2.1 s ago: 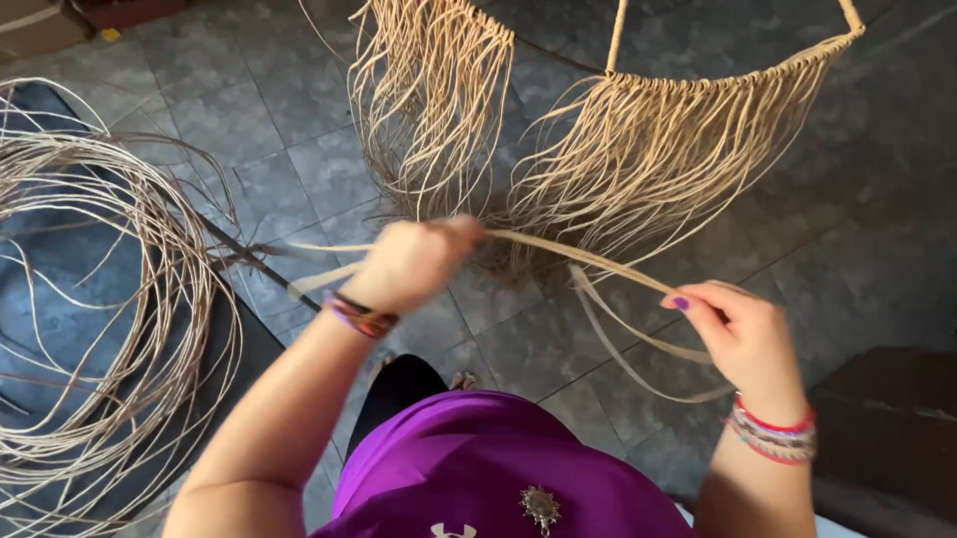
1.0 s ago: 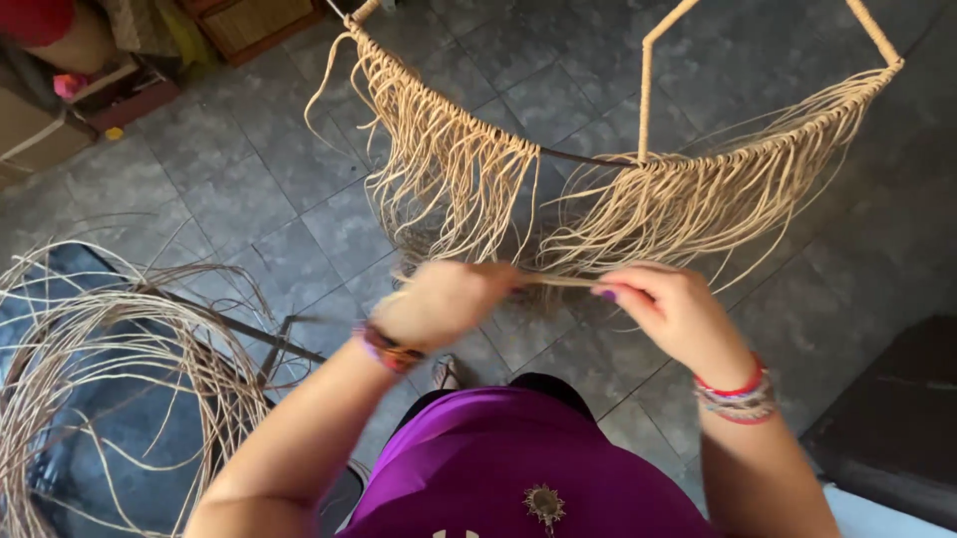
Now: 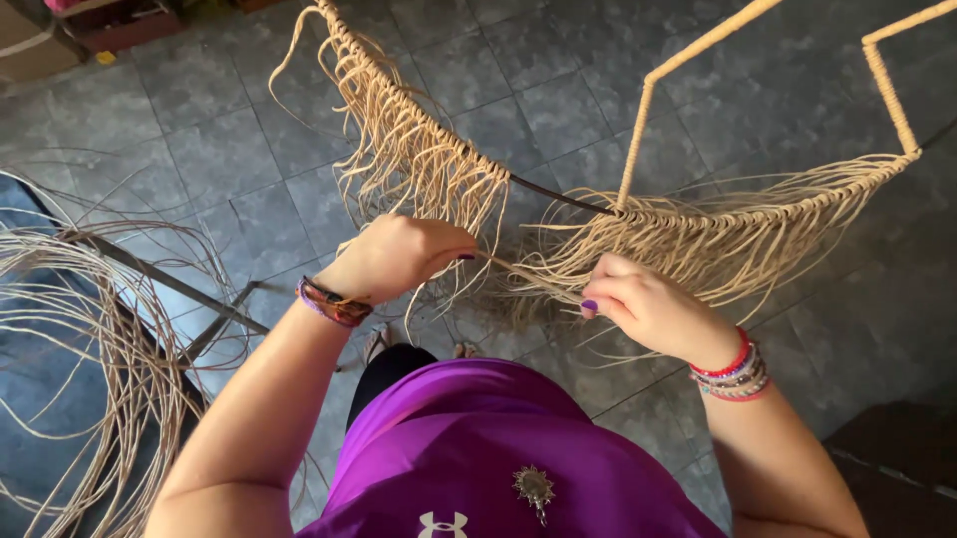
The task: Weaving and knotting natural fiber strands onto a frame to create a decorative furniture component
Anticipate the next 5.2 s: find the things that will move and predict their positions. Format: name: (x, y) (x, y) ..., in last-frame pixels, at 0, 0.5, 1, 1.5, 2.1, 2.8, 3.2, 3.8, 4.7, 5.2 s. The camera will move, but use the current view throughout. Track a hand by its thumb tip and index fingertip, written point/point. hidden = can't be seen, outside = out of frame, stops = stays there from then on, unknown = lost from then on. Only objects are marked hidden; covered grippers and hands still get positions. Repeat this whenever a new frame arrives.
tan fiber strand: (531, 279) (535, 247) (524, 184) (554, 236) (560, 222) (547, 216) (554, 217) (556, 218) (537, 239) (549, 223)
left hand: (463, 254)/(475, 247) (471, 249)/(485, 240) (519, 242)/(527, 186) (564, 302)/(556, 319) (581, 183)/(571, 177) (431, 173)/(407, 186) (477, 176)/(465, 161) (395, 168)/(401, 145) (407, 187)/(421, 167) (554, 151)/(584, 192)
right hand: (593, 305)/(588, 309) (607, 273)/(595, 261) (553, 180)/(546, 175) (566, 261)/(544, 252) (576, 234)/(572, 228) (563, 241)/(552, 239) (566, 237)/(547, 233) (565, 247)/(546, 239) (561, 251)/(540, 236) (572, 234)/(560, 231)

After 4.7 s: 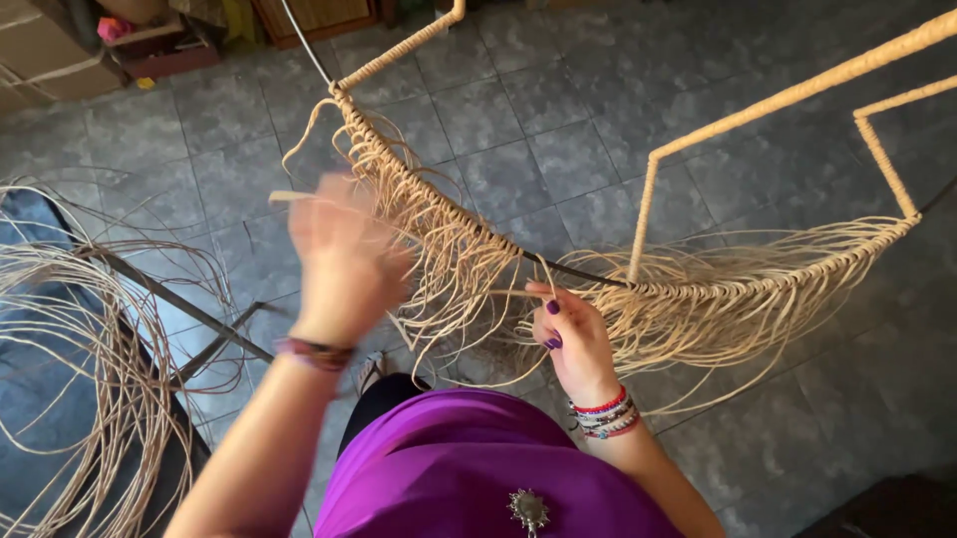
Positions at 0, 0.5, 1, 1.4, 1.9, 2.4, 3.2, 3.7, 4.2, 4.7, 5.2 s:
tan fiber strand: (523, 291) (536, 276) (538, 273) (540, 263) (513, 261) (494, 291) hidden hidden hidden hidden hidden
left hand: (399, 235)/(414, 217) (541, 211)/(570, 250) (542, 152)/(530, 190) (524, 135)/(516, 178) (530, 288)/(531, 328) (496, 317)/(477, 354) (405, 336)/(435, 306) (117, 477)/(114, 442) outside/(11, 519) outside outside
right hand: (548, 303)/(529, 286) (559, 288)/(548, 284) (560, 301)/(557, 296) (549, 306)/(529, 313) (526, 310)/(530, 274) (542, 286)/(549, 279) (500, 275)/(506, 247) (157, 494)/(110, 478) outside (104, 458)/(130, 485) (168, 493)/(92, 437)

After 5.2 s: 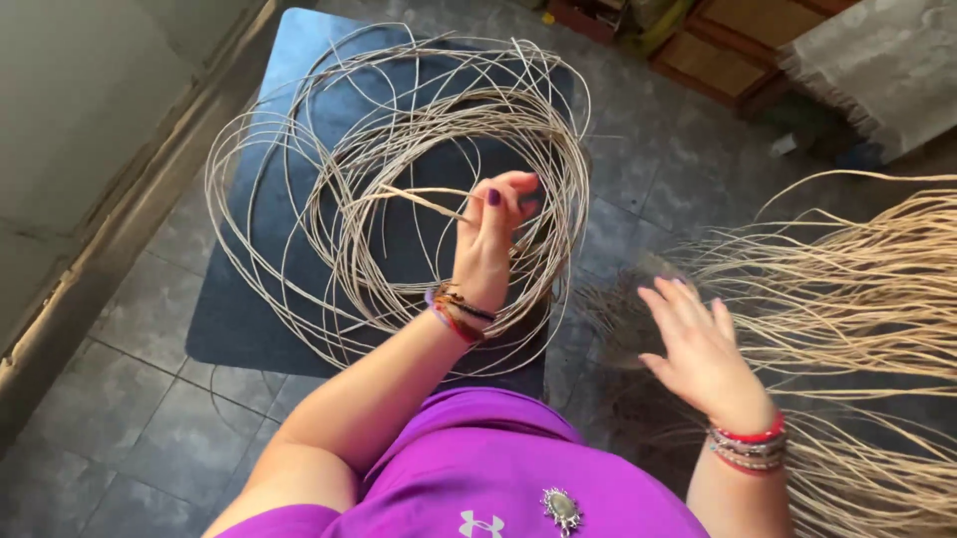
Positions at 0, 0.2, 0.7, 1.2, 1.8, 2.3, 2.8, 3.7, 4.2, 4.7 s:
tan fiber strand: (441, 202) (509, 210) (576, 262) (621, 277) (623, 340) (649, 383) (721, 478) outside outside outside
left hand: (488, 192)/(513, 214) (572, 236)/(580, 263) (463, 154)/(494, 162) (515, 214)/(537, 244) (570, 262)/(599, 264) (633, 301)/(647, 326) (670, 534)/(649, 522) outside (934, 518)/outside outside
right hand: (646, 362)/(644, 289) (598, 321)/(631, 242) (633, 311)/(617, 325) (707, 306)/(686, 314) (649, 359)/(630, 366) (680, 414)/(657, 411) (756, 451)/(727, 434) outside outside outside

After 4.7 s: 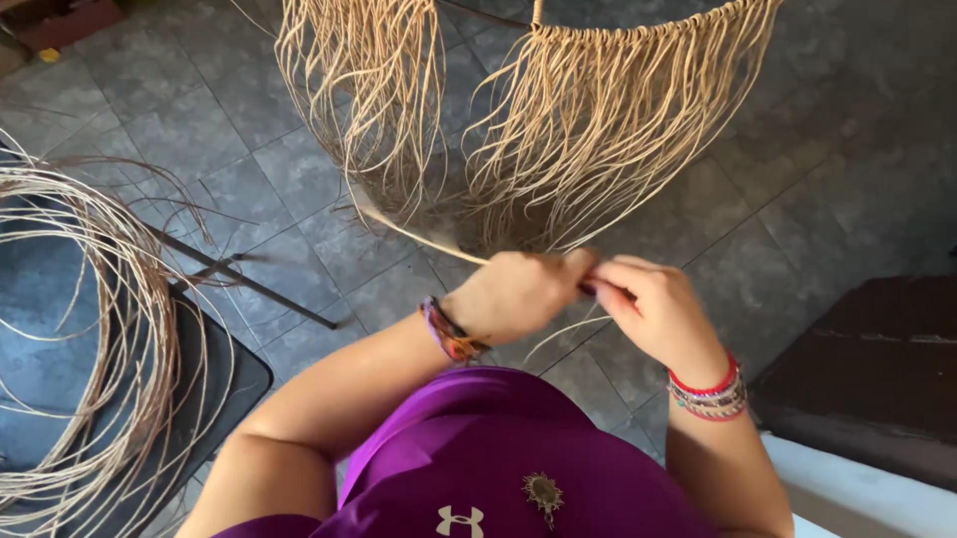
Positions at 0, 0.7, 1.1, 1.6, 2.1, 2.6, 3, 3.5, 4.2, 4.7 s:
tan fiber strand: (576, 284) (573, 267) (504, 193) (432, 134) (464, 107) (472, 96) (495, 91) (463, 14) (479, 46) (485, 53)
left hand: (574, 294)/(579, 274) (565, 270)/(566, 242) (418, 212)/(424, 154) (358, 143)/(369, 143) (403, 95)/(417, 87) (402, 69)/(414, 63) (450, 129)/(443, 63) (457, 95)/(458, 31) (486, 82)/(484, 86) outside
right hand: (590, 286)/(581, 280) (583, 257)/(579, 263) (577, 202)/(565, 200) (490, 134)/(485, 138) (525, 85)/(505, 90) (543, 124)/(545, 141) (563, 91)/(548, 85) (481, 6)/(477, 2) (498, 101)/(488, 98) (501, 76)/(492, 70)

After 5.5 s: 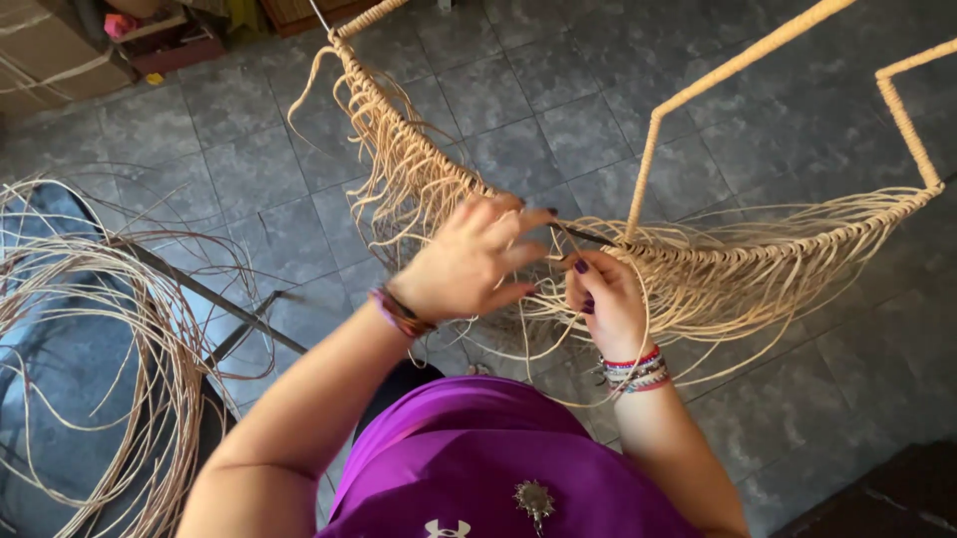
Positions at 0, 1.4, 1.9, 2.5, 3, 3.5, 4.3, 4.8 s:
tan fiber strand: (559, 251) (560, 259) (555, 261) (537, 244) (528, 230) (505, 219) (473, 244) hidden
left hand: (532, 286)/(542, 252) (546, 238)/(557, 214) (540, 278)/(565, 246) (514, 100)/(502, 147) (501, 75)/(495, 112) (485, 245)/(480, 290) (454, 290)/(490, 281) (299, 366)/(301, 328)
right hand: (576, 263)/(564, 262) (562, 277)/(543, 267) (565, 274)/(543, 266) (551, 276)/(532, 283) (530, 278)/(518, 285) (497, 295)/(501, 288) (519, 221)/(542, 234) (360, 379)/(331, 362)

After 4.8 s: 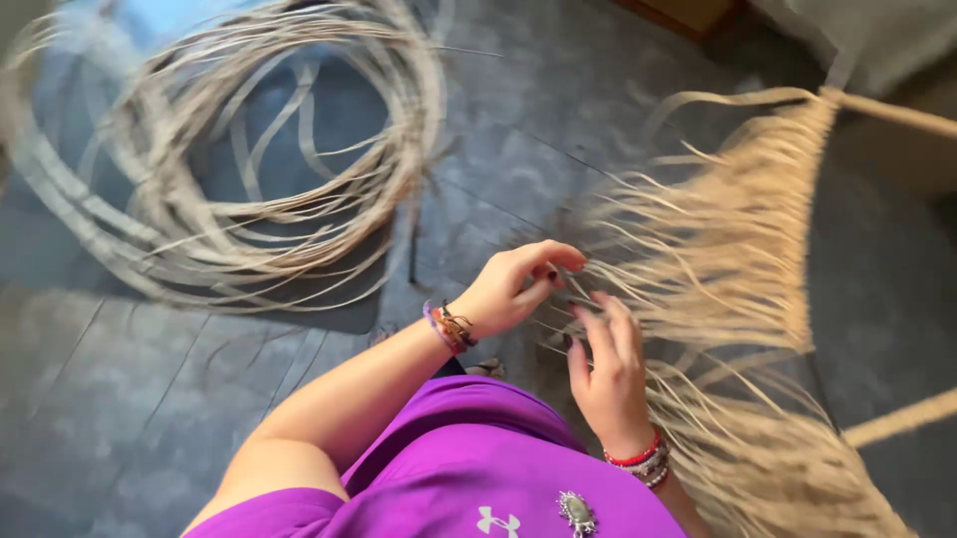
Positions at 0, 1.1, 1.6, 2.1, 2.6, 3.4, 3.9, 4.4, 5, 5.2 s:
tan fiber strand: hidden (343, 171) (350, 169) (340, 200) (366, 167) (384, 160) (370, 186) (365, 298) (498, 466) (540, 507)
left hand: (540, 282)/(580, 263) (286, 153)/(349, 140) (265, 87)/(293, 105) (262, 115)/(289, 147) (363, 191)/(384, 181) (252, 69)/(296, 88) (270, 90)/(296, 109) (398, 391)/(365, 396) (473, 367)/(469, 405) outside
right hand: (580, 338)/(575, 307) (377, 222)/(374, 212) (416, 221)/(409, 213) (431, 195)/(411, 184) (404, 187)/(405, 193) (472, 220)/(459, 237) (451, 243)/(434, 259) (412, 306)/(397, 308) outside outside

